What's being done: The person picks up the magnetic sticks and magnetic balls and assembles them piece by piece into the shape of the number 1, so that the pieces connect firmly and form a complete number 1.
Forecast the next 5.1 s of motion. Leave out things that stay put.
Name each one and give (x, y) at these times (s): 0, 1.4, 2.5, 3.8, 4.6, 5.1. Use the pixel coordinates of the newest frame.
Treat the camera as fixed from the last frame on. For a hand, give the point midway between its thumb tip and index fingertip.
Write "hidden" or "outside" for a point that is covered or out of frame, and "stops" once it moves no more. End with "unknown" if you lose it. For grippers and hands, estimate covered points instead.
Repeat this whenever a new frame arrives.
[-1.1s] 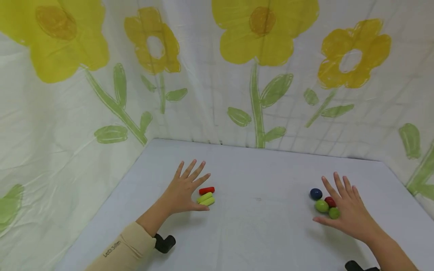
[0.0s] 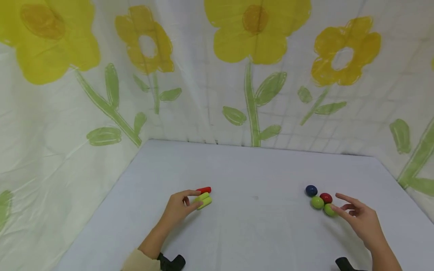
yellow-green magnetic stick: (205, 203) (204, 203) (209, 210) (231, 212) (238, 211) (240, 210)
green magnetic ball: (330, 210) (330, 210) (330, 210) (332, 211) (329, 220) (318, 221)
left hand: (199, 199) (201, 206) (205, 213) (228, 213) (235, 211) (238, 211)
right hand: (332, 201) (330, 208) (331, 210) (332, 210) (328, 220) (317, 220)

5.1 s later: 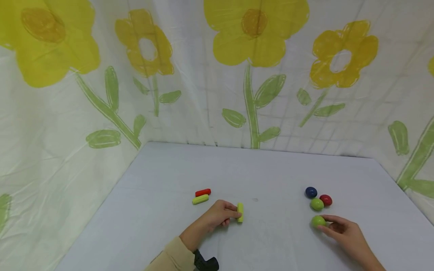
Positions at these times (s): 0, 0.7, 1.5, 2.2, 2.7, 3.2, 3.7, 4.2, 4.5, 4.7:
yellow-green magnetic stick: (240, 212) (245, 212) (253, 213) (254, 208) stops
green magnetic ball: (318, 222) (292, 211) (267, 197) (255, 190) (254, 193) stops
left hand: (238, 213) (242, 213) (250, 215) (252, 210) stops
right hand: (317, 222) (289, 210) (264, 197) (253, 190) (252, 192) (253, 194) (252, 195) (255, 195) (264, 199) (269, 200)

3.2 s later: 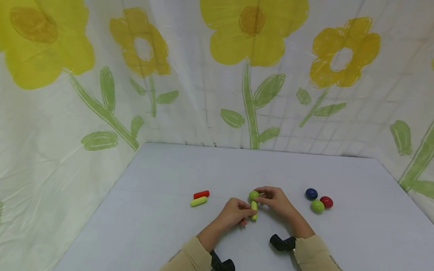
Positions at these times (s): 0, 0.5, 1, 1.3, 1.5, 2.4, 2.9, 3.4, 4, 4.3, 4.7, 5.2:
green magnetic ball: (317, 206) (317, 206) (317, 206) (317, 206) (317, 206) (317, 206) (317, 206) (316, 207) (314, 208) (312, 209) (308, 211) (299, 213)
right hand: (252, 196) (251, 197) (254, 197) (263, 201) (268, 202) (304, 203) (316, 205) (315, 208) (311, 209) (309, 209) (305, 210) (296, 212)

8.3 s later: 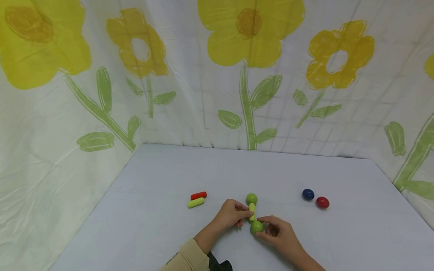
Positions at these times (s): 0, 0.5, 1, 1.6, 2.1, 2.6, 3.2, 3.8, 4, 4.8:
left hand: (250, 215) (249, 214) (250, 214) (250, 214) (249, 214) (241, 209) (212, 195) (193, 196) (194, 199) (195, 201)

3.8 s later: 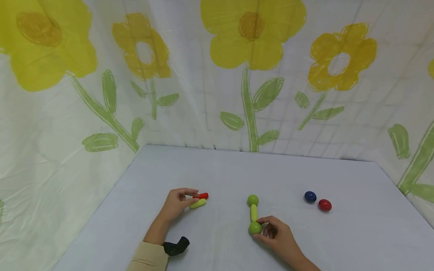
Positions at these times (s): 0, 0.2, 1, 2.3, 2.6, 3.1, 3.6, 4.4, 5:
yellow-green magnetic stick: (254, 213) (254, 213) (254, 213) (254, 213) (254, 213) (254, 213) (254, 213) (253, 209) (252, 203)
yellow-green magnetic stick: (198, 204) (199, 203) (199, 204) (199, 204) (199, 204) (201, 203) (202, 200) (218, 204) (228, 213)
green magnetic ball: (255, 228) (255, 228) (255, 228) hidden (255, 228) (255, 228) (255, 228) (255, 224) (254, 216)
left hand: (195, 196) (196, 199) (197, 202) (198, 206) (198, 206) (199, 204) (201, 200) (215, 201) (225, 211)

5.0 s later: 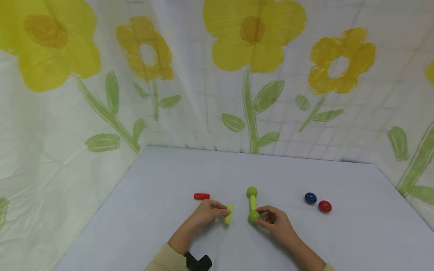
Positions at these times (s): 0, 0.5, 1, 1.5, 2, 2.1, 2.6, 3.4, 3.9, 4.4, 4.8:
yellow-green magnetic stick: (253, 203) (252, 198) (251, 193) (250, 190) stops
yellow-green magnetic stick: (229, 214) (235, 217) (240, 218) (245, 217) (247, 213) (246, 213) (247, 214) (252, 215) stops
green magnetic ball: (252, 193) (252, 188) (251, 183) stops
green magnetic ball: (254, 217) (253, 211) (252, 205) (251, 202) stops
left hand: (226, 212) (233, 215) (237, 215) (242, 215) (243, 212) (243, 212) (244, 213) (249, 215) stops
right hand: (253, 217) (252, 211) (251, 205) (250, 202) stops

